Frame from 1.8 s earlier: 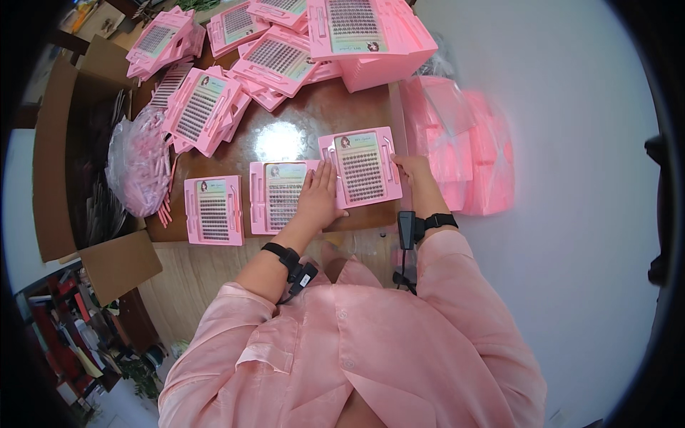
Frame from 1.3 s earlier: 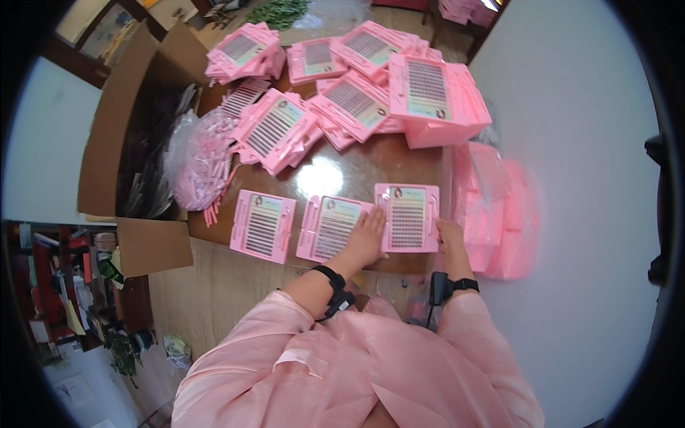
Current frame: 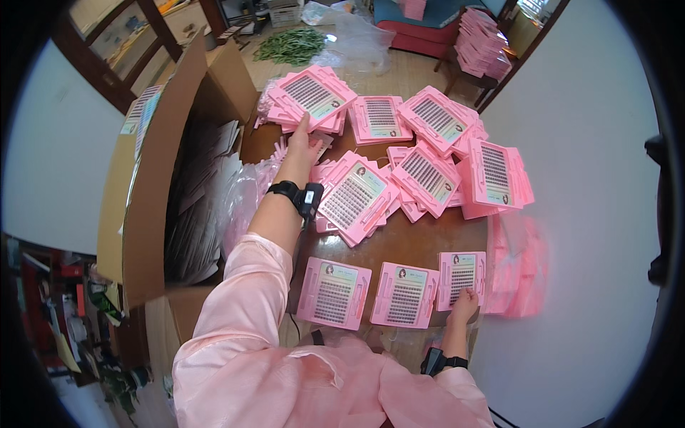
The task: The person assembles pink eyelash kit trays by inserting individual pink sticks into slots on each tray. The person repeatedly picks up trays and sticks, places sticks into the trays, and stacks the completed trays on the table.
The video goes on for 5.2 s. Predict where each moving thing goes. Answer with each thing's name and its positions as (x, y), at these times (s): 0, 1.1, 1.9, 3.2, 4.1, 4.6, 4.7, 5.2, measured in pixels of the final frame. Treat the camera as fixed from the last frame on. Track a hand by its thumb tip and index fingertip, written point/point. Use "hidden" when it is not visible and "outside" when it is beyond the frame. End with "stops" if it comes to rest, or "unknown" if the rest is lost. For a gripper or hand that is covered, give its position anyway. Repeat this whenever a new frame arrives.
small stack of pink eyelash trays: (312, 96) (408, 159) (423, 182) hidden hidden hidden hidden hidden
small stack of pink eyelash trays: (300, 116) (300, 116) (307, 93) (402, 163) (407, 174) stops
left hand: (306, 113)/(310, 119) (386, 165)/(386, 161) (300, 110)/(304, 112) (391, 161)/(384, 164) (314, 107)/(307, 104) (323, 111)/(312, 104) (324, 113)/(316, 106) (300, 101)/(292, 99)
right hand: (463, 289)/(466, 288) (452, 287)/(454, 286) (451, 295)/(452, 295) (439, 277)/(441, 276) (439, 295)/(439, 297) (434, 295)/(435, 296) (433, 296)/(434, 297) (440, 297)/(441, 300)

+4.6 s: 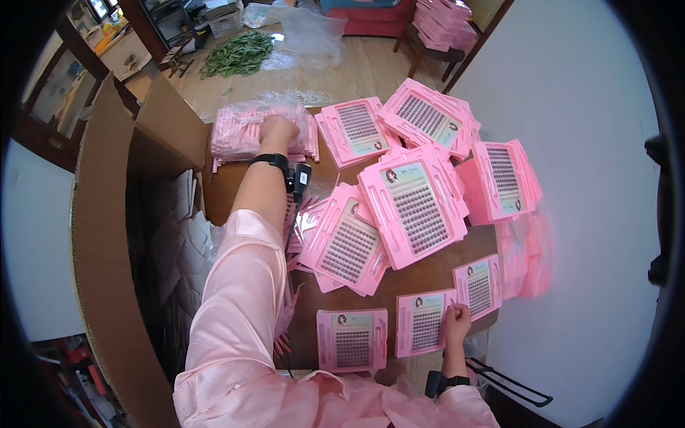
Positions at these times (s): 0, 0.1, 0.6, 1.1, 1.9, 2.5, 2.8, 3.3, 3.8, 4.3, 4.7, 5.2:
bunch of long pink sticks: hidden hidden (257, 111) (330, 254) (409, 370) (383, 349) (361, 360) (353, 376) (307, 351) (314, 368) (364, 361) (397, 337)
long pink stick: hidden hidden hidden hidden hidden hidden hidden (350, 363) (323, 324) (323, 341) (324, 333) (324, 333)
long pink stick: hidden hidden hidden hidden hidden hidden hidden hidden hidden hidden (379, 346) (409, 324)
left hand: (288, 130)/(273, 124) (290, 133)/(278, 125) (259, 128)/(249, 127) (339, 283)/(337, 282) (405, 387)/(406, 377) (377, 365)/(365, 340) (378, 363)/(382, 350) (364, 374)/(363, 365) (319, 349)/(316, 352) (324, 363)/(324, 362) (381, 359)/(378, 350) (414, 340)/(410, 335)
right hand: (452, 308)/(452, 309) (451, 309)/(451, 310) (458, 308)/(458, 310) (454, 278)/(455, 275) (416, 375)/(401, 359) (385, 367)/(381, 361) (370, 384)/(367, 369) (352, 363)/(343, 354) (322, 322)/(324, 312) (322, 336)/(321, 327) (380, 340)/(369, 333) (413, 318)/(409, 312)

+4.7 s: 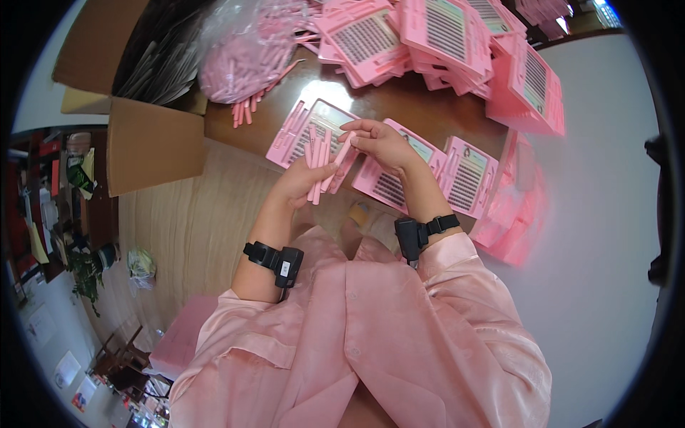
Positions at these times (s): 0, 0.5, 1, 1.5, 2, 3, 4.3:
bunch of long pink sticks: (319, 163) (367, 167) (346, 173) (347, 167) (362, 170) (439, 210) (271, 114)
long pink stick: (344, 150) (384, 162) (379, 140) (371, 146) (372, 146) (374, 144) hidden
long pink stick: hidden hidden hidden hidden (368, 165) (439, 161) hidden
left hand: (338, 167)/(340, 160) (381, 181)/(379, 176) (358, 177)/(348, 175) (361, 173)/(351, 179) (378, 178)/(373, 173) (425, 203)/(430, 199) (282, 129)/(272, 127)
right hand: (349, 137)/(341, 129) (392, 155)/(390, 147) (386, 127)/(388, 123) (376, 138)/(380, 133) (373, 157)/(376, 151) (441, 153)/(446, 147) (358, 135)/(363, 142)

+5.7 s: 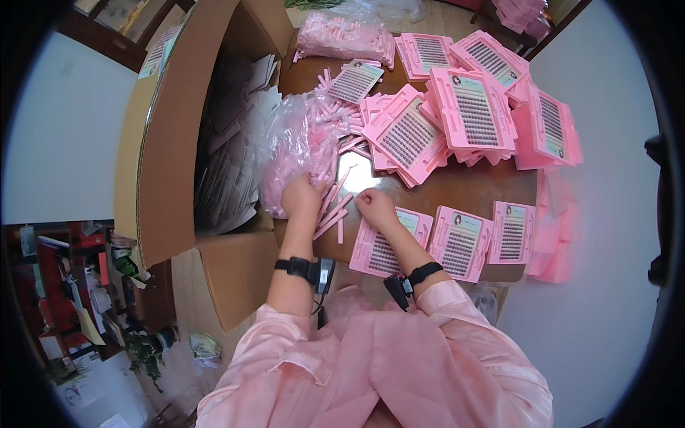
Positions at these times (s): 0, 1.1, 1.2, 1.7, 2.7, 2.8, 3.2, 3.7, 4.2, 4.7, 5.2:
bunch of short pink sticks: hidden hidden hidden (351, 217) (322, 237) (324, 237) (380, 248) (404, 250) (445, 257) (454, 250) (462, 187)
short pink stick: hidden hidden hidden (364, 230) (361, 246) (361, 246) (360, 247) (360, 249) (360, 249) (360, 249) hidden
short pink stick: hidden hidden hidden hidden hidden hidden (388, 248) (430, 243) (431, 247) (431, 251) hidden
short pink stick: hidden hidden hidden hidden hidden hidden hidden hidden (451, 258) (490, 236) (486, 246)
left hand: (323, 181)/(310, 183) (299, 160)/(282, 142) (298, 157)/(281, 141) (361, 213)/(377, 215) (328, 231)/(337, 232) (332, 233)/(341, 233) (387, 248)/(395, 255) (410, 254)/(416, 259) (451, 261)/(457, 267) (460, 254)/(465, 259) (459, 200)/(452, 193)
right hand: (358, 198)/(361, 198) (330, 142)/(329, 139) (344, 144)/(345, 145) (365, 232)/(366, 237) (360, 243)/(366, 252) (360, 243)/(367, 253) (387, 247)/(384, 252) (432, 237)/(440, 244) (450, 257)/(445, 258) (492, 228)/(493, 230) (541, 222)/(541, 226)

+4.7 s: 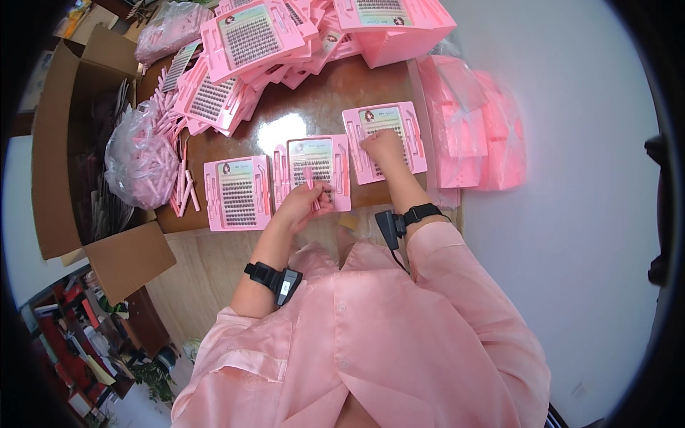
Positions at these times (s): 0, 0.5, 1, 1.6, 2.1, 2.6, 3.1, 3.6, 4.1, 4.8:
bunch of short pink sticks: (310, 182) (302, 112) stops
stack of clear plastic sheets: (462, 83) (462, 83) (463, 82) (411, 181) (261, 325) (233, 313) (228, 262) (258, 270) (271, 265) (288, 244)
clear plastic sheet: hidden hidden hidden hidden hidden hidden (394, 122) (373, 113) (380, 142) (386, 142)
left hand: (319, 184)/(331, 188) (302, 127)/(294, 123) (300, 120)/(290, 108) (431, 178)/(423, 112) (218, 310)/(209, 261) (184, 291)/(188, 267) (186, 265)/(185, 245) (212, 286)/(206, 266) (218, 278)/(211, 257) (240, 241)/(229, 216)
right hand: (364, 144)/(369, 145) (439, 120)/(443, 125) (458, 105)/(462, 107) (437, 124)/(436, 133) (214, 289)/(213, 281) (193, 295)/(195, 289) (449, 116)/(445, 119) (402, 89)/(399, 91) (415, 105)/(415, 105) (302, 185)/(305, 173)

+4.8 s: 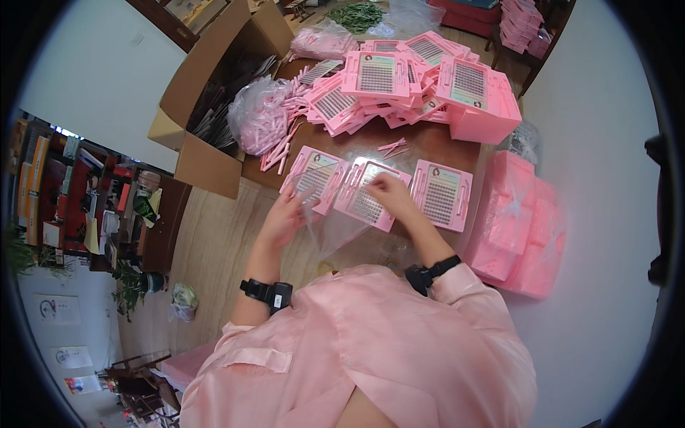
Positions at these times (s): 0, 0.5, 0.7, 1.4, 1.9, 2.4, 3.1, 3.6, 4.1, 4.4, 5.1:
stack of clear plastic sheets: (334, 214) (311, 227) (299, 227) (265, 205) (266, 217) (285, 221) (282, 221) (278, 232) (255, 234) (257, 257) (273, 237)
clear plastic sheet: hidden hidden hidden (358, 159) (381, 191) (374, 191) stops
clear plastic sheet: hidden hidden hidden hidden hidden hidden hidden hidden (258, 187) (310, 181) (312, 178)
left hand: (305, 192)/(306, 178) (288, 206)/(296, 181) (278, 207)/(289, 182) (238, 190)/(240, 176) (235, 210)/(234, 196) (257, 206)/(257, 191) (256, 205)/(261, 181) (256, 203)/(264, 197) (227, 232)/(232, 231) (221, 255)/(227, 256) (229, 209)/(236, 212)
right hand: (365, 189)/(371, 184) (295, 193)/(295, 193) (288, 193)/(287, 193) (384, 165)/(382, 171) (416, 184)/(414, 185) (338, 190)/(345, 193) (258, 197)/(259, 196) (259, 208)/(264, 208) (281, 157)/(281, 160) (338, 162)/(335, 166) (336, 180)/(336, 190)

